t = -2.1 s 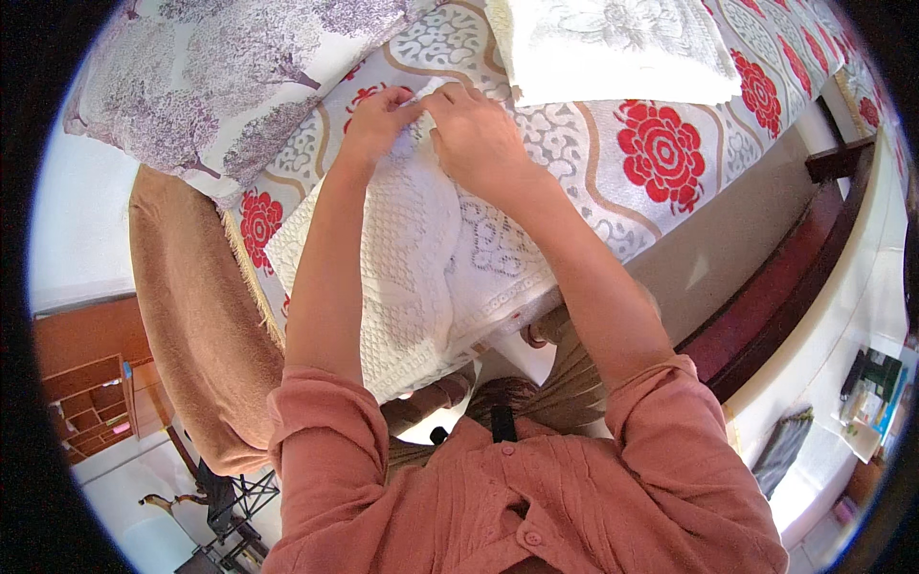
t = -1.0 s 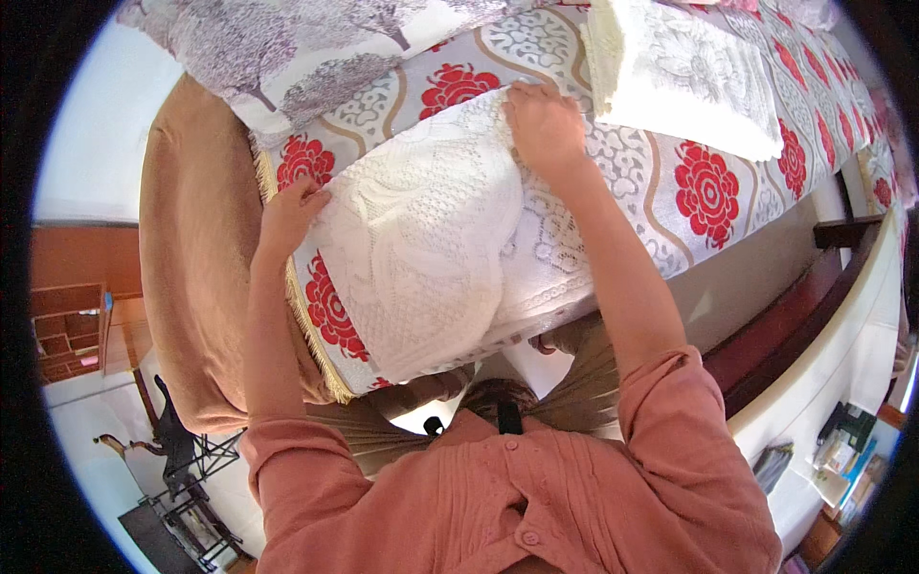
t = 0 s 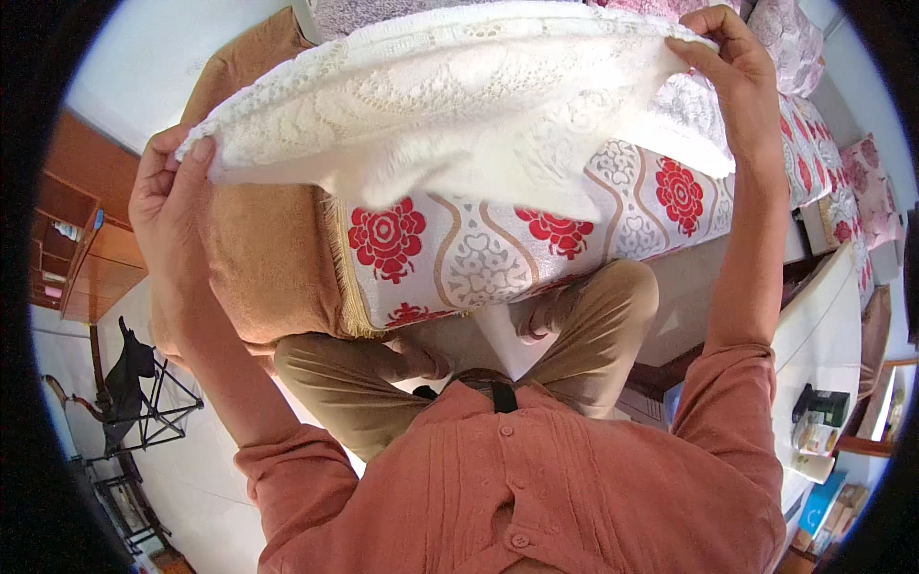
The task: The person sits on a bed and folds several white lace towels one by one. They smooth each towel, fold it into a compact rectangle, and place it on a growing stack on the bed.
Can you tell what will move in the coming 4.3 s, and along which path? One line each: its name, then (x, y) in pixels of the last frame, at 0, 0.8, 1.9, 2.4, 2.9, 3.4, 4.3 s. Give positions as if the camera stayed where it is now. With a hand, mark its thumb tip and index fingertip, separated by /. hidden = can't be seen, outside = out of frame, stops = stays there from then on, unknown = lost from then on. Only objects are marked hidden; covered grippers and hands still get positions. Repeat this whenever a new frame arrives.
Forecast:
white lace towel: (438, 100) (457, 207) (456, 203) (459, 196) (460, 200) (510, 200) (511, 202)
left hand: (204, 139)/(204, 130) (341, 144)/(336, 142) (353, 274)/(348, 262) (360, 257)/(362, 257) (350, 145)/(342, 131) (506, 118)/(511, 109) (508, 119)/(495, 102)
right hand: (678, 44)/(693, 38) (537, 101)/(538, 93) (492, 242)/(495, 212) (382, 285)/(374, 253) (402, 285)/(397, 270) (558, 242)/(557, 237) (572, 248)/(588, 237)

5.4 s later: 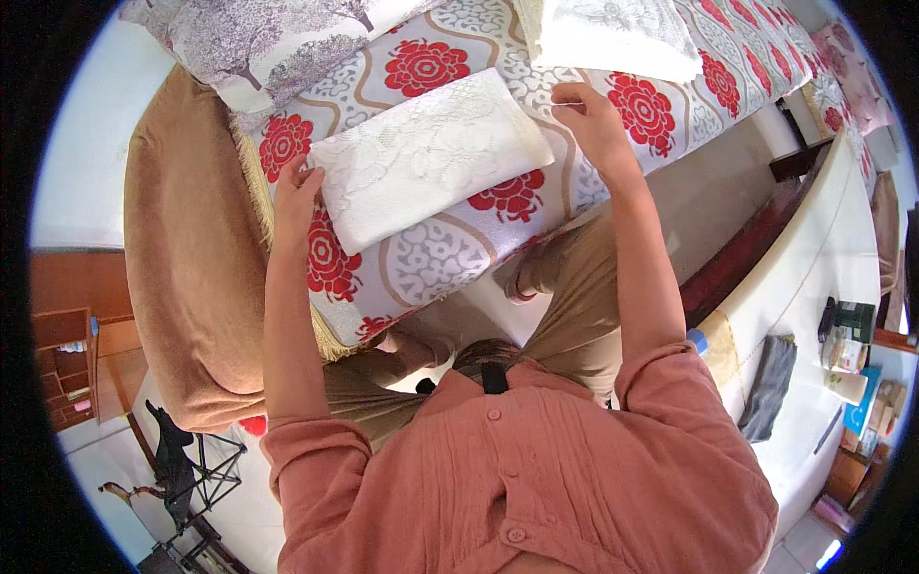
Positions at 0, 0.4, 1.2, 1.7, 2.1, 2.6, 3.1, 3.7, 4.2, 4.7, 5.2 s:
white lace towel: (428, 155) (423, 156) (435, 179) (448, 169) (448, 169) (448, 169) (448, 169) (432, 165) outside (602, 20) (600, 15)
stack of folded white lace towels: (610, 32) (610, 32) (610, 32) (610, 32) (610, 32) (610, 32) (610, 32) (610, 32) (610, 32) (610, 32) (611, 55)
left hand: (322, 172)/(307, 161) (354, 201)/(321, 179) (397, 174)/(370, 144) (395, 175)/(369, 146) (391, 182)/(369, 151) (389, 178)/(369, 147) (383, 180)/(360, 148) (347, 206)/(339, 192) outside (540, 11)/(506, 5) (547, 6)/(529, 18)
right hand: (551, 111)/(554, 96) (524, 145)/(533, 112) (439, 154)/(449, 112) outside (519, 0)/outside (654, 40)/(645, 24) (612, 59)/(603, 42) (508, 133)/(490, 110) outside (678, 46)/(686, 37) (673, 68)/(669, 44)

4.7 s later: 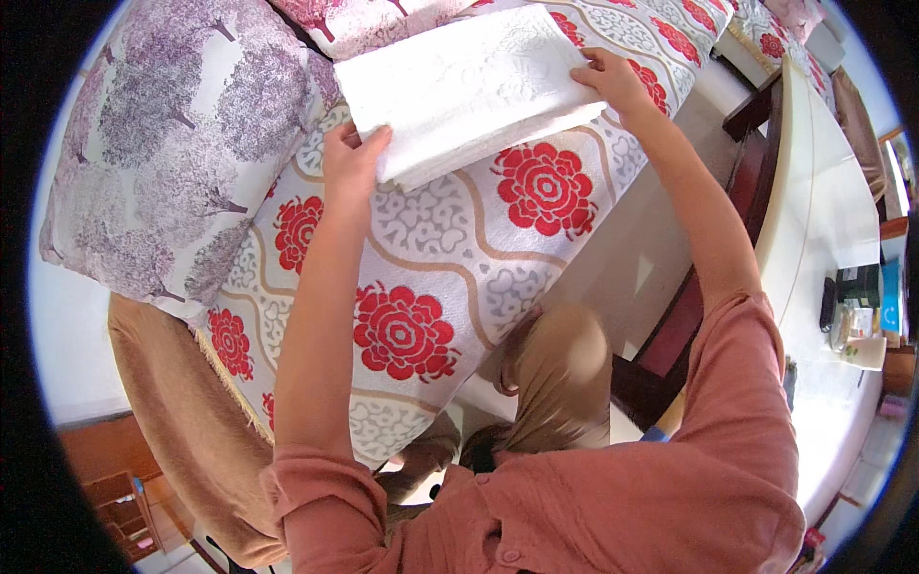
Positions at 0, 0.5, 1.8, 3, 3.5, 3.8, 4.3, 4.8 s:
white lace towel: (467, 86) (465, 79) (267, 379) (270, 404) (270, 407) (269, 411) (266, 420) (247, 404)
stack of folded white lace towels: (495, 143) (487, 139) (318, 421) (318, 434) stops
left hand: (386, 126)/(357, 124) (388, 117)/(390, 123) (241, 445)/(230, 426) (272, 457)/(266, 452) (283, 461)/(274, 458) (289, 463)/(276, 455) (286, 462)/(279, 451) (264, 450)/(268, 441)
right hand: (568, 72)/(577, 51) (572, 102)/(560, 70) (312, 324)/(310, 267) (210, 379)/(201, 372) (216, 379)/(208, 374) (217, 387)/(206, 384) (223, 411)/(198, 388) (291, 451)/(251, 429)

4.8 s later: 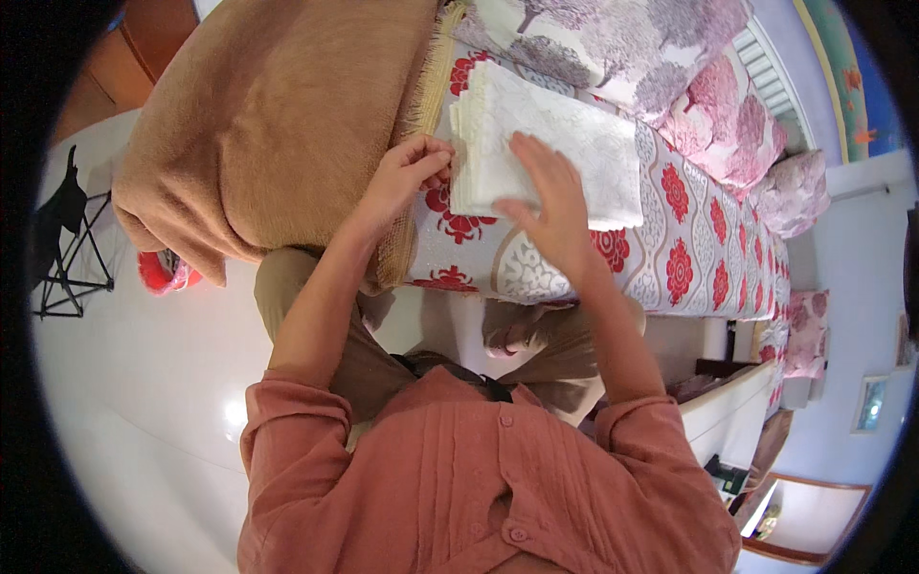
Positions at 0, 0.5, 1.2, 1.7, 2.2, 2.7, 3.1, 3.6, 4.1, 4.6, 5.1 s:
white lace towel: (553, 136) (557, 128) (558, 146) (557, 150) (567, 148) (560, 140) (563, 145) (566, 142) (572, 130) (572, 145) (575, 131)
left hand: (449, 152)/(456, 155) (468, 123)/(485, 118) (489, 129)/(496, 102) (503, 151)/(506, 109) (494, 136)/(482, 106) (476, 158)/(474, 149) (478, 174)/(475, 171) (479, 169)/(483, 172) (478, 180)/(472, 186) (484, 182)/(481, 189) (493, 158)/(491, 167)
right hand: (510, 191)/(521, 141) (560, 182)/(565, 144) (666, 203)/(633, 184) (640, 184)/(644, 174) (642, 186)/(646, 177) (524, 209)/(524, 162) (528, 196)/(514, 158) (509, 199)/(514, 150) (560, 181)/(560, 140) (529, 195)/(540, 154) (550, 175)/(570, 134)

